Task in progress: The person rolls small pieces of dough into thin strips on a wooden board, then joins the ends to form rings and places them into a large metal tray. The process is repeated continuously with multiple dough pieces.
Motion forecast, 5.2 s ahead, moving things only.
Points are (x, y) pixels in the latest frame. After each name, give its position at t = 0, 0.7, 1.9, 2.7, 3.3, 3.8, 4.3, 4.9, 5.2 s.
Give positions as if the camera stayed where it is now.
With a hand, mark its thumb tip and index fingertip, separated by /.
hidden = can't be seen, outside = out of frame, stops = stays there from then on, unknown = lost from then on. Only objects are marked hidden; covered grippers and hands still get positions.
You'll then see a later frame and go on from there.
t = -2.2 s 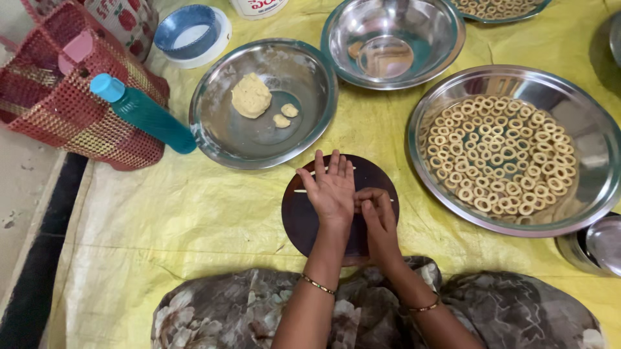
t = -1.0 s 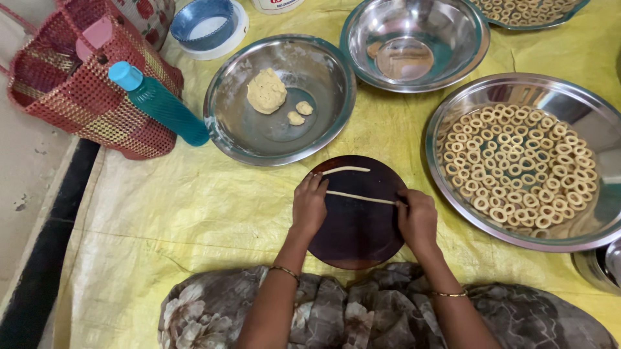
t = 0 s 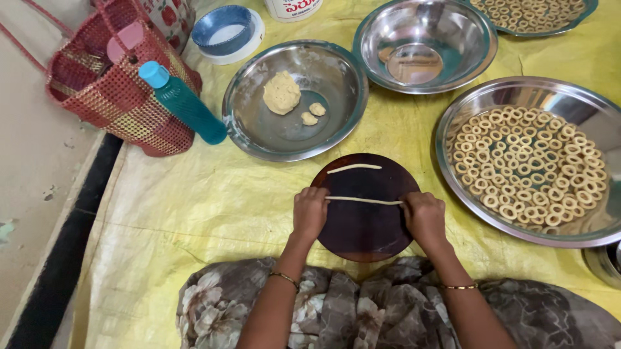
long dough strip: (364, 200) (366, 201) (357, 211) (356, 213) (357, 219) (361, 229) (363, 234) stops
left hand: (327, 201)/(328, 195) (321, 204)/(325, 201) (374, 208)/(372, 203) (369, 192)/(373, 200) (375, 201)/(379, 200) (374, 206)/(373, 212) (374, 205)/(377, 212) (373, 211)/(373, 215) (370, 199)/(369, 201)
right hand: (402, 204)/(403, 200) (405, 210)/(406, 199) (399, 213)/(401, 207) (385, 205)/(385, 197) (383, 206)/(394, 186) (378, 210)/(391, 190) (382, 207)/(377, 202) (382, 215)/(377, 215) (390, 209)/(383, 208)

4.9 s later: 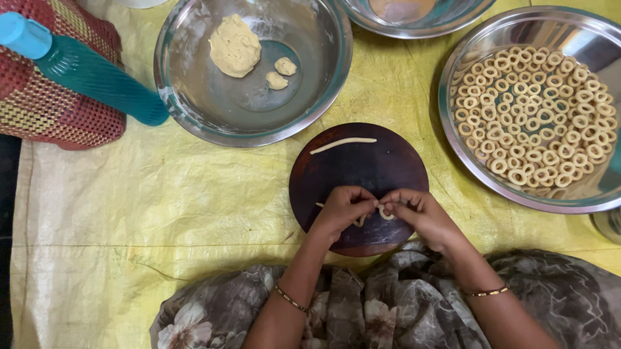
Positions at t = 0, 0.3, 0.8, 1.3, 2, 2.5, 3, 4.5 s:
long dough strip: (360, 223) (361, 222) (335, 212) stops
small dough ring: (386, 211) (390, 205) (390, 202) (390, 205) (386, 187) (482, 149) (488, 146) hidden
left hand: (376, 203)/(376, 206) (371, 189)/(369, 190) (386, 198)/(388, 191) (388, 203)/(387, 198) (381, 188)/(383, 186) (475, 148)/(477, 152) (494, 143)/(483, 141) (485, 150)/(483, 150)
right hand: (388, 207)/(381, 206) (397, 199)/(388, 198) (399, 196)/(399, 181) (397, 199)/(395, 179) (401, 188)/(403, 178) (393, 199)/(398, 184) (405, 200)/(407, 187) (395, 194)/(396, 185)

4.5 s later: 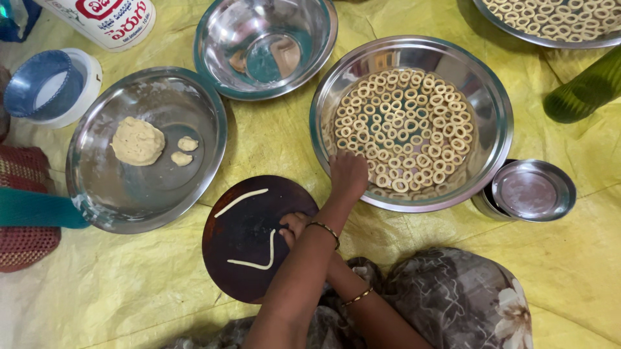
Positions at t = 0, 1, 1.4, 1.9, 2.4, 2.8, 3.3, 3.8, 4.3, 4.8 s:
long dough strip: (266, 267) (266, 267) (277, 248) (274, 245) (280, 231) (271, 224) (277, 230) (276, 234) (274, 248) (265, 260)
left hand: (360, 169)/(360, 169) (219, 234)/(216, 244) (247, 276)/(242, 270) (263, 264)/(256, 247) (266, 244)/(262, 243) (246, 233)/(257, 235) (256, 238)/(261, 234) (258, 242)/(261, 238) (256, 241)/(265, 245) (258, 249)/(262, 254)
right hand: (282, 231)/(283, 222) (283, 231)/(281, 223) (284, 243)/(270, 232) (274, 245)/(273, 239) (278, 232)/(276, 226) (275, 231)/(266, 227) (264, 242)/(265, 235) (263, 244)/(262, 238) (268, 244)/(278, 239) (269, 233)/(269, 233)

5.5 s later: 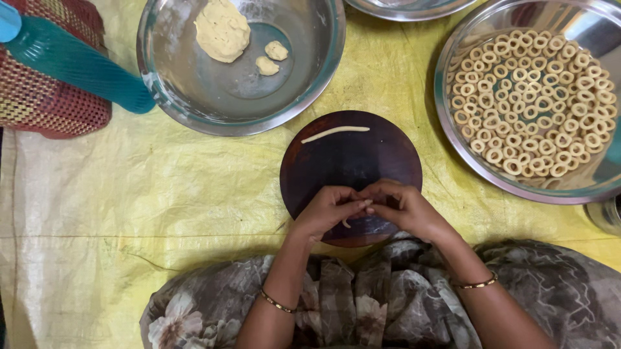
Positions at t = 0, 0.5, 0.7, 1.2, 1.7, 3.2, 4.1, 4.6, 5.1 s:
long dough strip: (346, 223) (344, 222) (334, 214) (309, 195) stops
small dough ring: (369, 207) (375, 214) (376, 203) (374, 193) (363, 191) (363, 195) (364, 188) (364, 189) (355, 182)
left hand: (366, 202)/(367, 208) (362, 208)/(363, 210) (350, 190)/(351, 190) (364, 198)/(362, 179) (359, 189)/(362, 183) (360, 192)/(360, 191) (362, 192)/(364, 188) (356, 192)/(361, 190) (347, 183)/(352, 185)
right hand: (369, 209)/(360, 196) (373, 210)/(369, 205) (376, 200)/(372, 194) (374, 190)/(374, 175) (373, 187)/(370, 170) (369, 193)/(368, 179) (371, 191)/(370, 178) (375, 189)/(372, 178) (378, 188)/(375, 179)

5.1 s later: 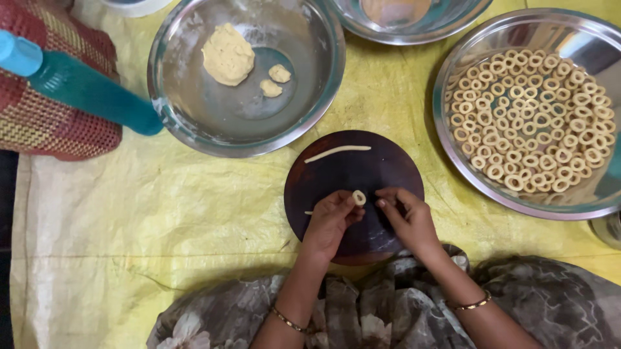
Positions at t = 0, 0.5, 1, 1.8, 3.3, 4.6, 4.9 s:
long dough strip: (310, 212) (310, 212) (310, 212) (310, 212) (310, 212) (328, 208) (332, 209)
small dough ring: (359, 198) (361, 196) (434, 188) hidden hidden hidden hidden
left hand: (351, 199)/(356, 200) (352, 197)/(357, 196) (427, 186)/(429, 184) (466, 142)/(465, 144) (268, 221)/(258, 214) (315, 210)/(316, 202) (311, 214)/(312, 205)
right hand: (381, 203)/(379, 195) (383, 200)/(383, 192) (370, 213)/(371, 201) (368, 217)/(371, 199) (375, 224)/(376, 216) (355, 210)/(355, 204) (350, 212)/(349, 201)

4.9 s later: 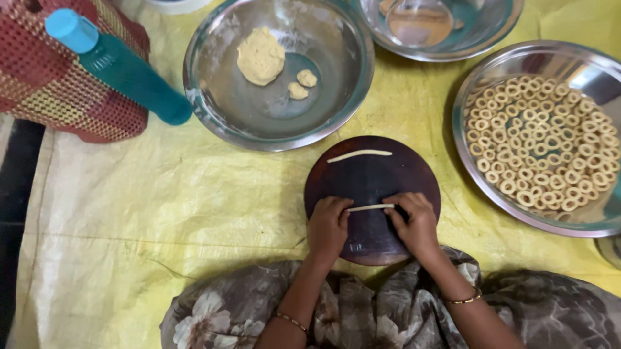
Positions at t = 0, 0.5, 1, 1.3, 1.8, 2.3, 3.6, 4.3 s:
long dough strip: (371, 207) (370, 207) (351, 200) (353, 205) (369, 214) (369, 214) (361, 234) (370, 225)
left hand: (347, 211)/(349, 202) (352, 205)/(325, 179) (413, 171)/(393, 134) (416, 180)/(396, 143) (346, 234)/(343, 234) (313, 235)/(304, 236) (318, 214)/(316, 208) (356, 230)/(340, 208)
right hand: (387, 211)/(387, 200) (407, 189)/(418, 175) (439, 188)/(454, 181) (440, 186)/(456, 178) (444, 183)/(444, 177) (451, 213)/(454, 206) (350, 247)/(363, 211) (383, 232)/(397, 199)

